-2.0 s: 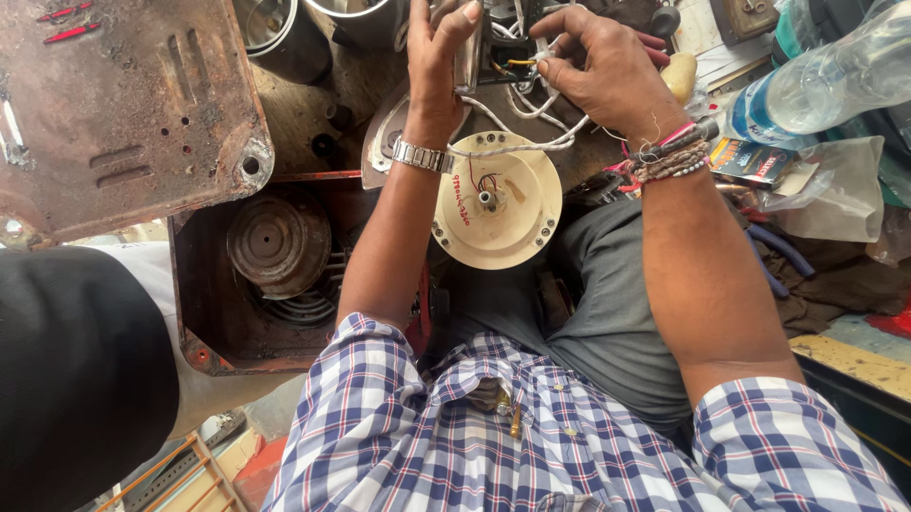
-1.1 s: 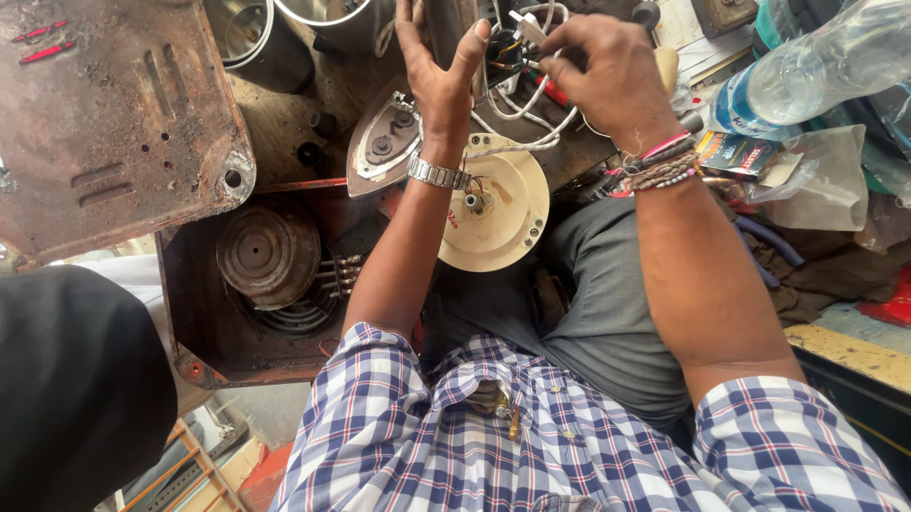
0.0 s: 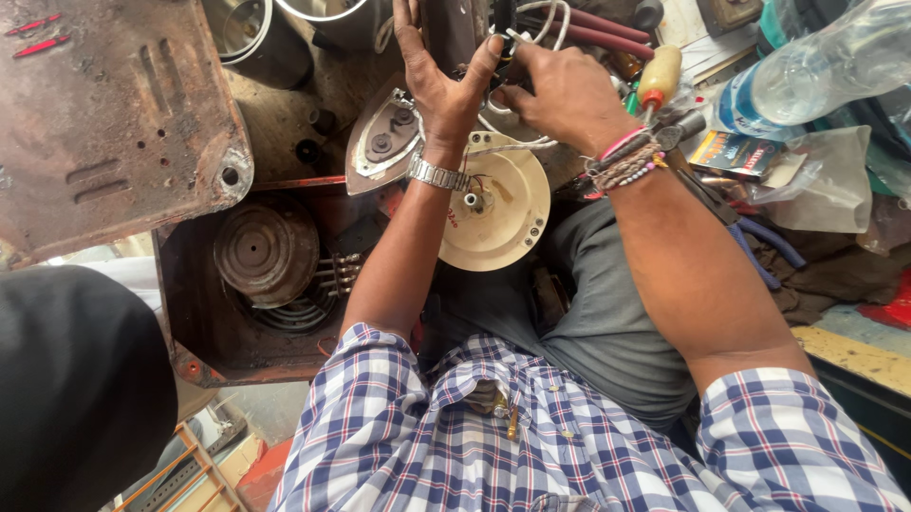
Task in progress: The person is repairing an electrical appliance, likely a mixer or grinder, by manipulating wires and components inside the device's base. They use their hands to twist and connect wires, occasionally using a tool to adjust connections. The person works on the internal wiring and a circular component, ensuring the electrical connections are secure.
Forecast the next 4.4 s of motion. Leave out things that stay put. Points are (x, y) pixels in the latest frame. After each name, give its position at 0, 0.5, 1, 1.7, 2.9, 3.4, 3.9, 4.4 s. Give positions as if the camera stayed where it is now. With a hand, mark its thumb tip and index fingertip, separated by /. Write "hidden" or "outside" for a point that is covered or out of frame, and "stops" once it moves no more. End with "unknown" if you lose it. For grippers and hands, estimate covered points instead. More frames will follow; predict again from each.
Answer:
electric iron with black handle: (464, 28) (480, 32) (473, 49) (477, 57) (474, 48) stops
white rocker switch: (521, 40) (520, 60) (526, 44) (529, 45) (525, 45) (524, 43) (530, 50) (537, 54)
left hand: (496, 44)/outside (507, 59)/outside (475, 50)/(440, 3) (478, 49)/(450, 7) (495, 53)/(429, 5) (486, 51)/(434, 7) (492, 55)/(444, 5) (468, 54)/(428, 0)
right hand: (498, 96)/(514, 59) (506, 102)/(517, 104) (523, 91)/(522, 78) (527, 86)/(516, 83) (519, 85)/(525, 88) (541, 54)/(548, 49) (524, 65)/(519, 23) (532, 71)/(536, 37)

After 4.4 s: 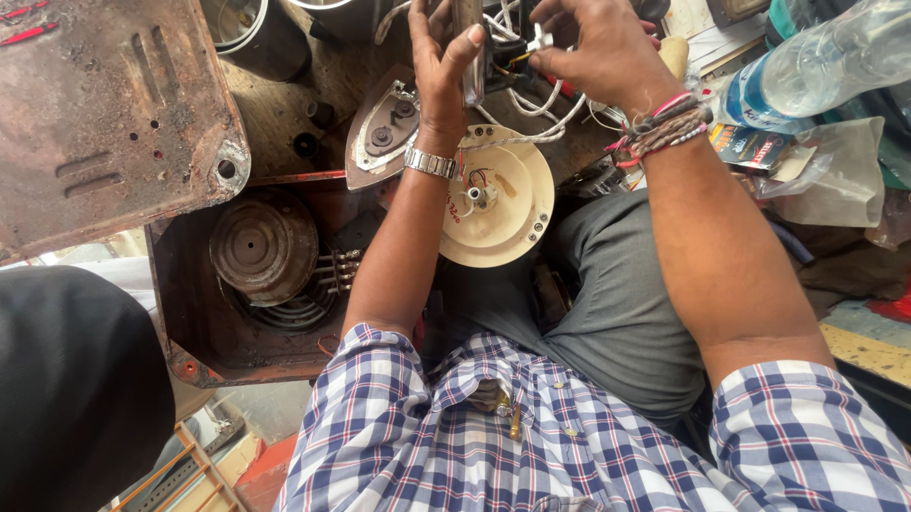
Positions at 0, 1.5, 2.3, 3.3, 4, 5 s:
white rocker switch: (541, 40) (531, 38) (532, 57) (528, 71) (545, 50) (541, 50)
left hand: (471, 40)/outside (472, 34)/outside (483, 35)/outside (458, 49)/outside (497, 60)/outside (471, 62)/outside
right hand: (536, 58)/(541, 23) (533, 65)/(526, 31) (524, 65)/(514, 47) (540, 86)/(521, 55) (548, 72)/(554, 42) (541, 72)/(544, 44)

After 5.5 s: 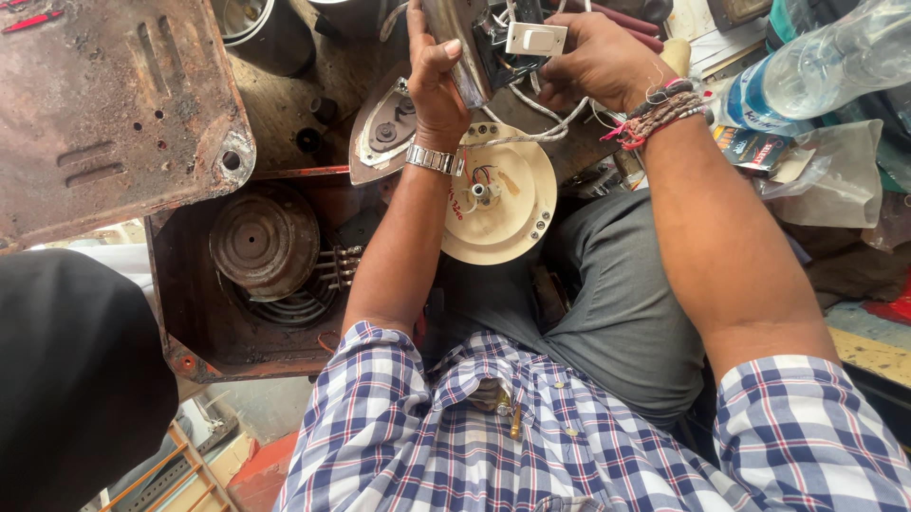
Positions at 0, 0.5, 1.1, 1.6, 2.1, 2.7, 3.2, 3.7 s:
electric iron with black handle: (467, 40) (454, 40) (450, 41) (474, 42) (482, 37) (480, 33) outside hidden
white rocker switch: (535, 40) (505, 36) (496, 43) (526, 59) (533, 43) (540, 24) (567, 25) (601, 26)
left hand: (447, 53)/outside (431, 38)/outside (430, 41)/(454, 7) (462, 47)/outside (485, 34)/outside (491, 36)/outside (475, 25)/outside (365, 33)/outside
right hand: (541, 67)/(527, 46) (538, 37)/(538, 28) (529, 50)/(520, 32) (532, 62)/(523, 38) unknown

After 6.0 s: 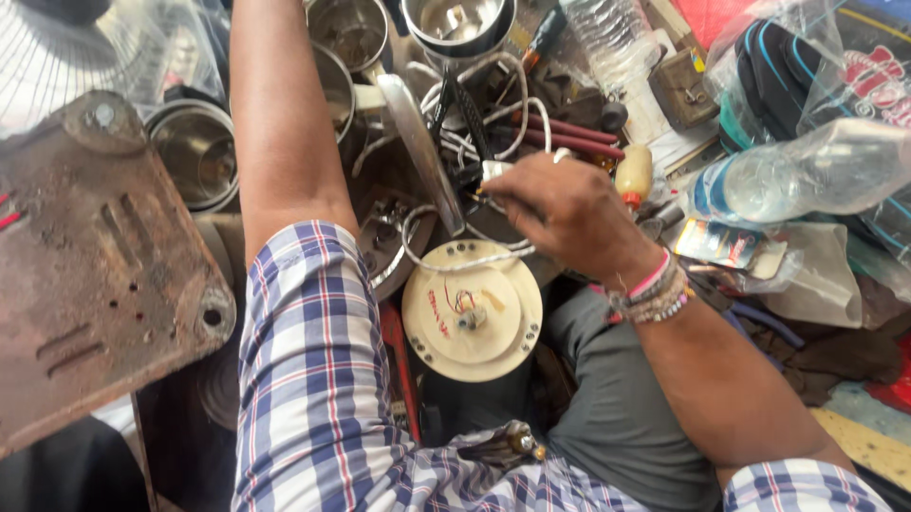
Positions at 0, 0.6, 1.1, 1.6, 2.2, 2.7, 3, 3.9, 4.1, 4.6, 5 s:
white rocker switch: (495, 174) (496, 168) (495, 242) stops
roll of black electrical tape: hidden hidden (490, 122) (492, 201) (487, 206) (457, 233) (397, 181) hidden hidden hidden hidden
strip of black tape: hidden hidden hidden hidden hidden (508, 205) (483, 180) (505, 282) (511, 311) hidden hidden
right hand: (502, 207)/(492, 188) (508, 188)/(500, 171) (561, 165)/(562, 131) (529, 215)/(521, 194) (516, 195)/(516, 191) (539, 175)/(534, 175) (540, 178)/(534, 175) (491, 298)/(487, 286) (516, 298)/(508, 296) (500, 249)/(503, 234) (493, 296)/(497, 279)

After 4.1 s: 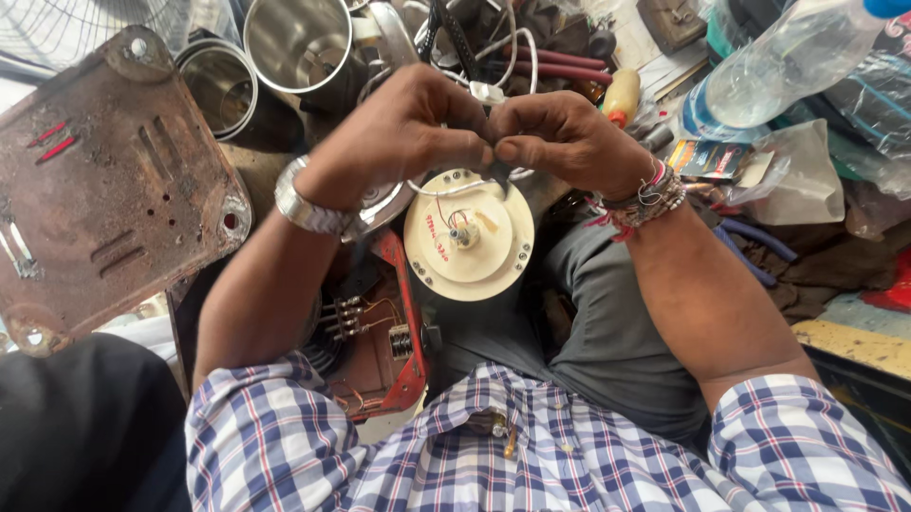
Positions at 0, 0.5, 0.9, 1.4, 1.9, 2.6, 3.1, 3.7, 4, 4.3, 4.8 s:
electric iron with black handle: (416, 43) (416, 43) (416, 43) (416, 43) (416, 43) (420, 76) (427, 68) (427, 61) (425, 55) (457, 68) (466, 71)
white rocker switch: (487, 94) (487, 94) (487, 94) (487, 94) (487, 93) (497, 70) (499, 76) hidden hidden hidden hidden
left hand: (484, 159)/(490, 156) (483, 122)/(479, 111) unknown
right hand: (506, 156)/(500, 160) (495, 128)/(497, 111) (489, 172)/(492, 155) (526, 73)/(529, 40) (507, 89)/(514, 45) (509, 87)/(520, 59) (509, 88)/(539, 29) (497, 99)/(482, 35) (498, 97)/(481, 34) (504, 98)/(497, 29) (505, 95)/(519, 36)

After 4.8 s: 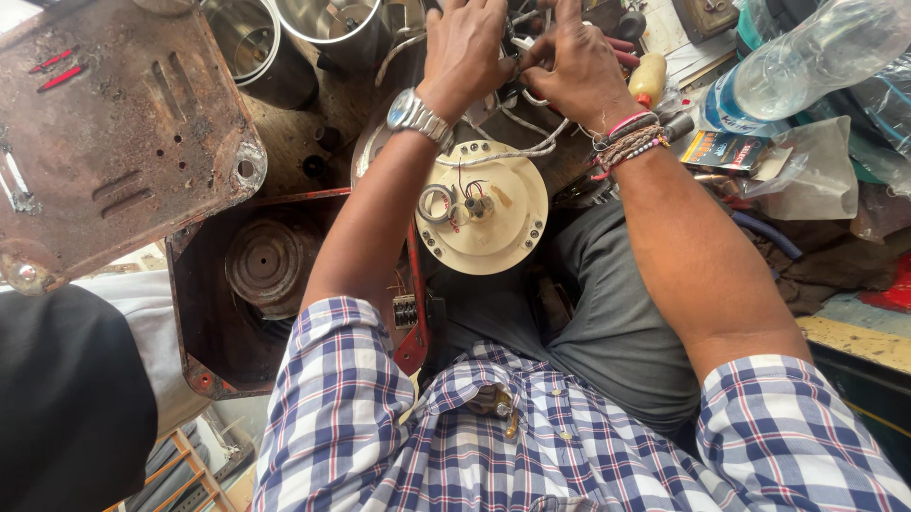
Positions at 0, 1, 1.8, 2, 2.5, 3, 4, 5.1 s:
electric iron with black handle: (507, 34) (490, 55) (495, 53) (491, 53) (488, 50) (493, 49) (491, 51) (493, 56)
white rocker switch: hidden (517, 60) (518, 54) (518, 52) (519, 49) (530, 48) hidden hidden
left hand: (512, 55)/(501, 9) (515, 118)/(488, 4) (517, 122)/(487, 1) (513, 120)/(487, 0) (512, 117)/outside (512, 119)/outside (510, 118)/(484, 1) (515, 117)/(494, 15)
right hand: (529, 69)/(551, 5) (537, 62)/(546, 20) (521, 81)/(517, 24) (523, 78)/(509, 19) (524, 78)/(537, 65) (527, 87)/(525, 81) (525, 69)/(519, 60) (534, 87)/(520, 74)

